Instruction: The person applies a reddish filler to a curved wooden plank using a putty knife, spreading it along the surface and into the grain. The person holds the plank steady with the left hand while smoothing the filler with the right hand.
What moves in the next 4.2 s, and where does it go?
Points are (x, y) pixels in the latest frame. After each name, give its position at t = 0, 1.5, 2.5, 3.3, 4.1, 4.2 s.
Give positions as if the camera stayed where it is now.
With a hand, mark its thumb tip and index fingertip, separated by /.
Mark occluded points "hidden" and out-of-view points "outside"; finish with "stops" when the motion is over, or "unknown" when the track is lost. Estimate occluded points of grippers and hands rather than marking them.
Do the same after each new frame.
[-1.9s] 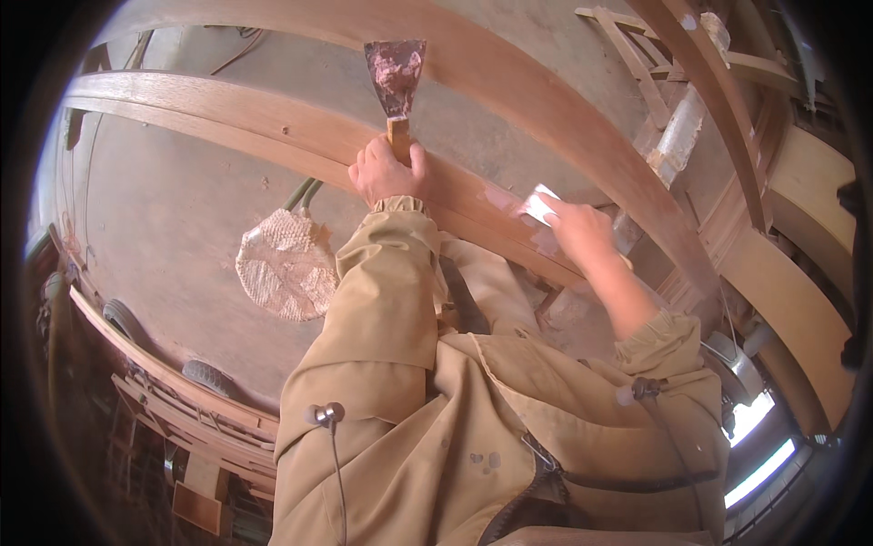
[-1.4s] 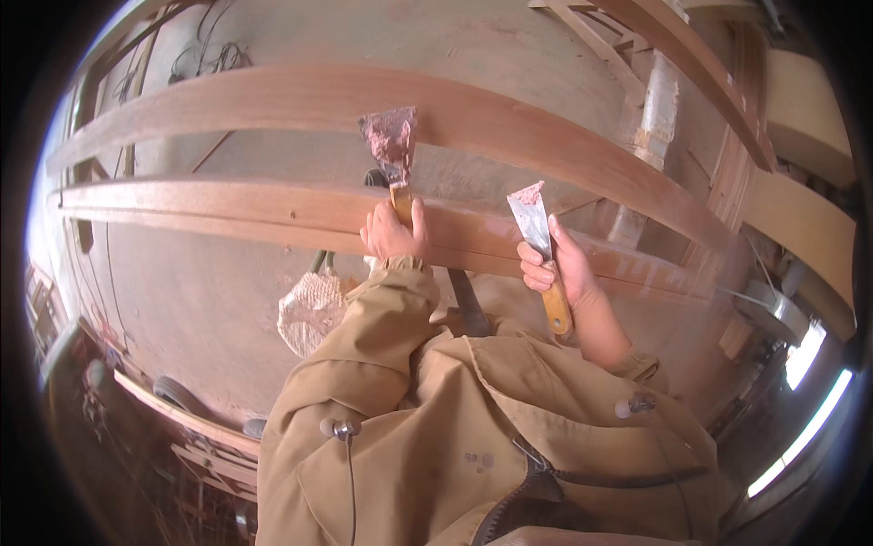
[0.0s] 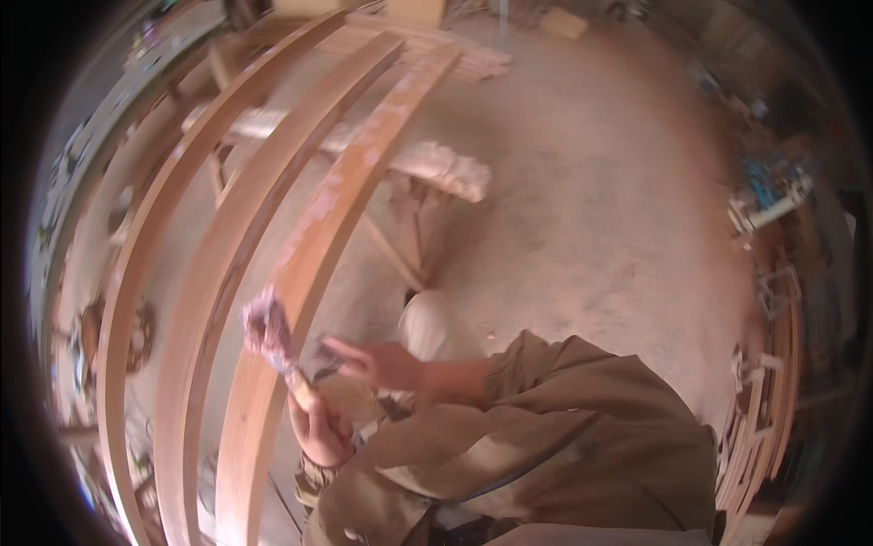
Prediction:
wide putty knife loaded with filler: (278, 348) (219, 348) (171, 351) (177, 348) stops
narrow putty knife with yellow handle: (349, 366) (341, 226) (315, 209) (324, 208) (330, 208) (333, 208)
left hand: (311, 383)/(310, 374) (238, 375)/(243, 378) (192, 360)/(200, 366) (198, 356)/(205, 365) stops
right hand: (345, 361)/(328, 319) (329, 237)/(314, 216) (307, 231)/(299, 233) (319, 230)/(302, 232) (327, 228)/(314, 230) (329, 228)/(315, 230)

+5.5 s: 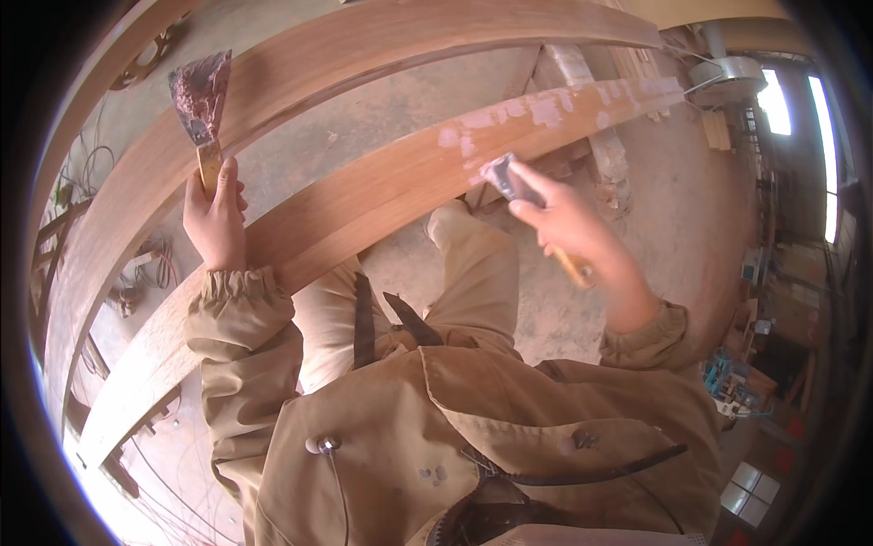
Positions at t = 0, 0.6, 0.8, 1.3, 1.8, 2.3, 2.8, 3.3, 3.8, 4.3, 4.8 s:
narrow putty knife with yellow handle: (539, 218) (503, 259) (544, 228) (522, 241) (534, 228) (529, 238) (565, 199) (581, 191) (578, 192) (528, 230) (484, 245)
right hand: (515, 208)/(517, 164) (477, 226)/(478, 197) (517, 195)/(517, 166) (506, 205)/(510, 175) (512, 195)/(517, 169) (505, 200)/(504, 174) (547, 163)/(548, 145) (559, 159)/(554, 146) (547, 163)/(536, 150) (498, 198)/(485, 177) (457, 225)/(445, 183)

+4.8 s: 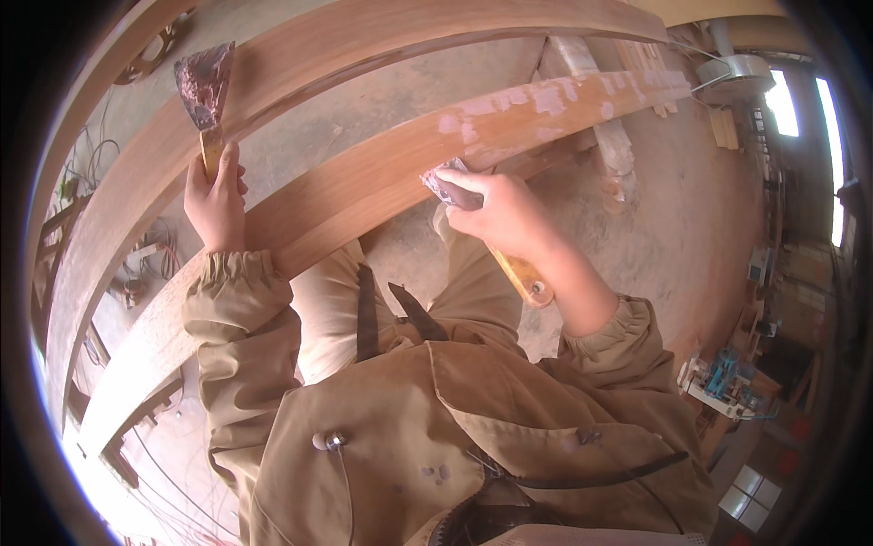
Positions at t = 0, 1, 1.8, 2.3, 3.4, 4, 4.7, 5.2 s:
wide putty knife loaded with filler: (207, 116) (210, 115) (217, 111) (216, 111) (224, 108) (227, 104) (221, 112) (221, 112)
narrow putty knife with yellow handle: (487, 232) (512, 236) (489, 240) (489, 242) (508, 161) (474, 192) (464, 128) (471, 112)
left hand: (231, 142)/(231, 157) (235, 141)/(235, 156) (238, 137)/(237, 155) (239, 138)/(238, 154) (244, 135)/(241, 148) (248, 134)/(244, 146) (242, 140)/(241, 157) (243, 140)/(242, 155)
right hand: (460, 211)/(449, 169) (477, 220)/(458, 190) (455, 231)/(439, 189) (454, 234)/(435, 193) (462, 181)/(442, 167) (442, 205)/(433, 193) (427, 133)/(411, 116) (433, 117)/(416, 117)

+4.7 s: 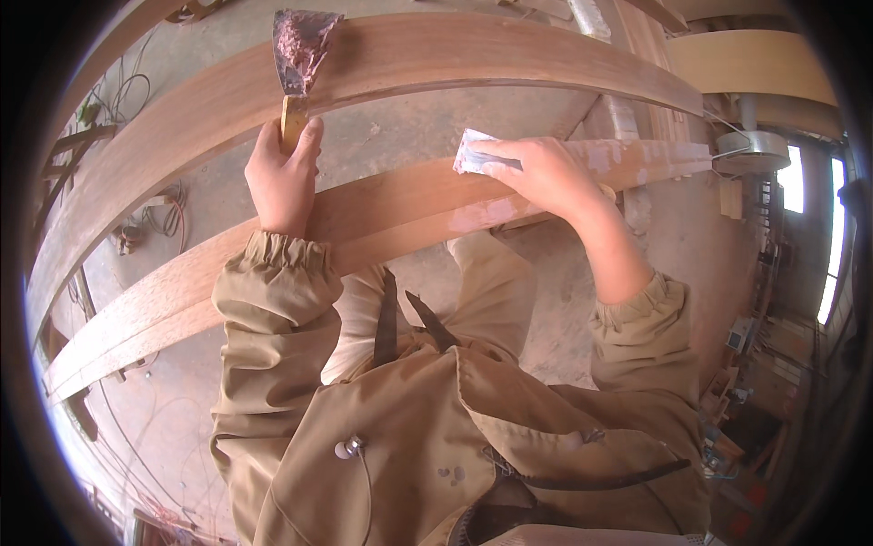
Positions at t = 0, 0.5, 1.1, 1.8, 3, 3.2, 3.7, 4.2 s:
narrow putty knife with yellow handle: (529, 169) (540, 157) (510, 148) (514, 138) (547, 116) (531, 129) (524, 155) (525, 161)
right hand: (496, 165)/(482, 145) (506, 152)/(487, 147) (475, 152)/(458, 144) (482, 150)/(457, 131) (512, 135)/(491, 132) (497, 144)/(471, 137) (499, 154)/(475, 151) (493, 161)/(469, 154)

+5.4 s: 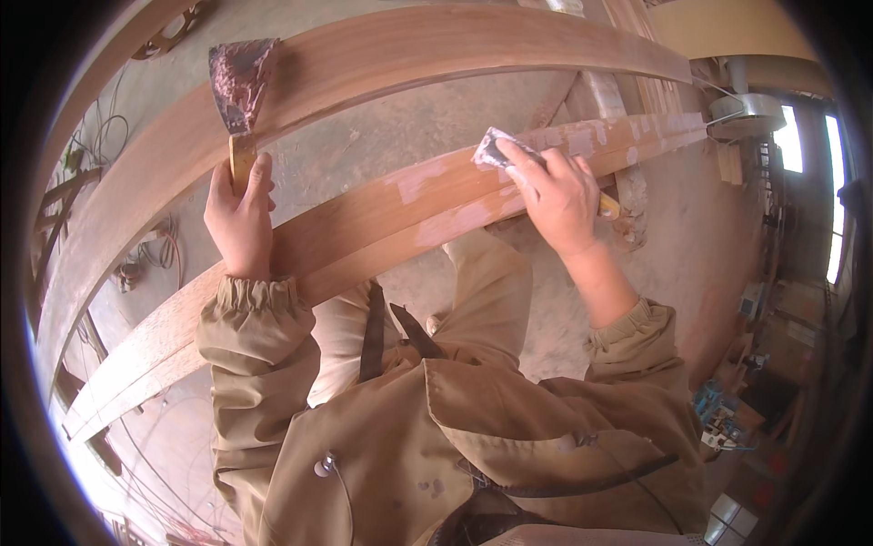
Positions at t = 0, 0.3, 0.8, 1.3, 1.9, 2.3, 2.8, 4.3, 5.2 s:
wide putty knife loaded with filler: (240, 119) (233, 118) (220, 119) (239, 115) (236, 110) (110, 279) (107, 301) (118, 285) (114, 287)
narrow putty knife with yellow handle: (544, 177) (519, 185) (501, 188) (524, 178) (544, 167) (536, 169) (510, 168) (437, 165) (469, 135)
left hand: (263, 153)/(258, 168) (257, 154)/(251, 167) (244, 158)/(234, 169) (261, 153)/(254, 164) (258, 149)/(252, 156) (140, 308)/(142, 306) (142, 314)/(142, 315) (150, 306)/(149, 310) (146, 306)/(146, 308)
right hand: (518, 173)/(503, 143) (495, 180)/(475, 157) (472, 187)/(455, 154) (496, 173)/(478, 154) (513, 168)/(501, 140) (504, 171)/(494, 144) (466, 172)/(457, 147) (396, 188)/(377, 167) (417, 168)/(404, 146)

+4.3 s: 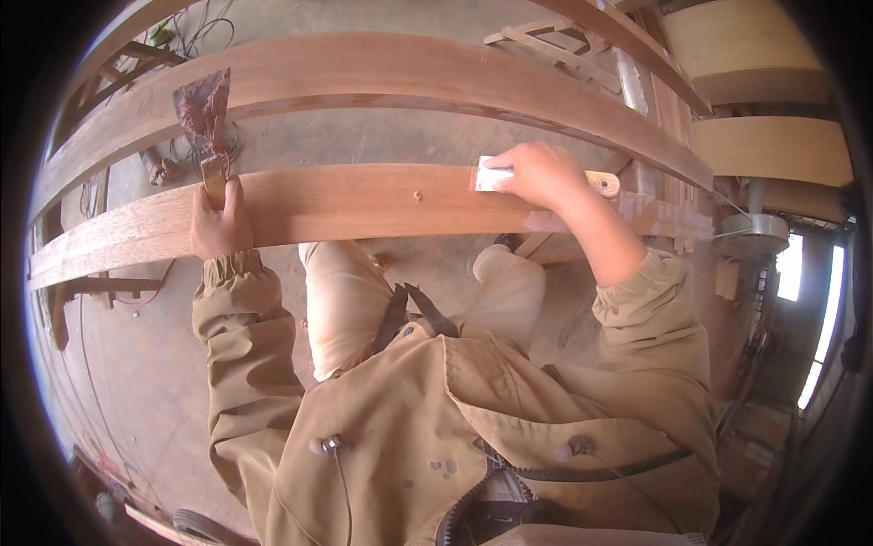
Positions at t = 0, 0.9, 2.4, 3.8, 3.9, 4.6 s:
narrow putty knife with yellow handle: (543, 179) (564, 169) (505, 185) (515, 187) (521, 186) (514, 181)
right hand: (510, 183)/(497, 165) (523, 178)/(514, 160) (476, 189)/(468, 160) (476, 193)/(462, 170) (480, 191)/(465, 170) (470, 179)/(460, 178)

